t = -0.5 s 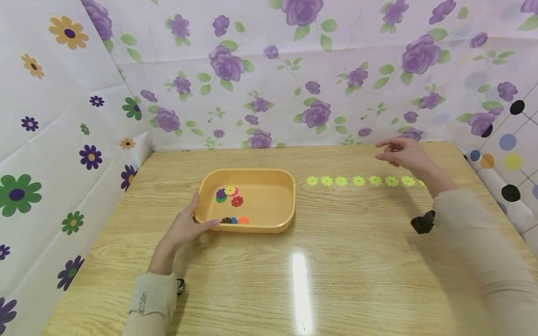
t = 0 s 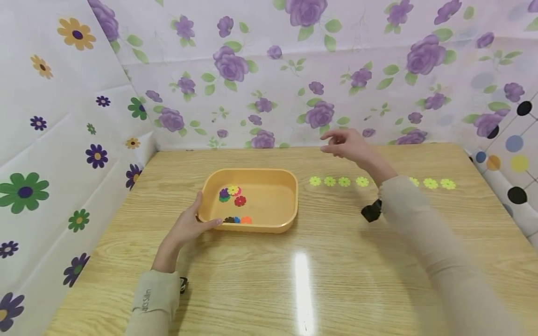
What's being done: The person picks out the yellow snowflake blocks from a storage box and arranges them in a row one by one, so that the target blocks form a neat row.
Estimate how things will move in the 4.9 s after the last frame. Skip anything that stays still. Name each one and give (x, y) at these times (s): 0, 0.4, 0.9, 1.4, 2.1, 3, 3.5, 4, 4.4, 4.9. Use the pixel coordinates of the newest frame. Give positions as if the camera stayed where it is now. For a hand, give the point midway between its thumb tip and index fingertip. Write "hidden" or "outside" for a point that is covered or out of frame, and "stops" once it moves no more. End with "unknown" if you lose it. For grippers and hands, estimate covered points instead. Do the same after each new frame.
yellow snowflake block: (233, 190) (233, 190) (233, 190) (233, 190) (233, 190) (234, 193) (234, 194) (228, 190) (225, 179) (237, 168)
right hand: (317, 144) (277, 141) (243, 144) (228, 153) (225, 183) (230, 193) (232, 196) (232, 194) (230, 183) (242, 170)

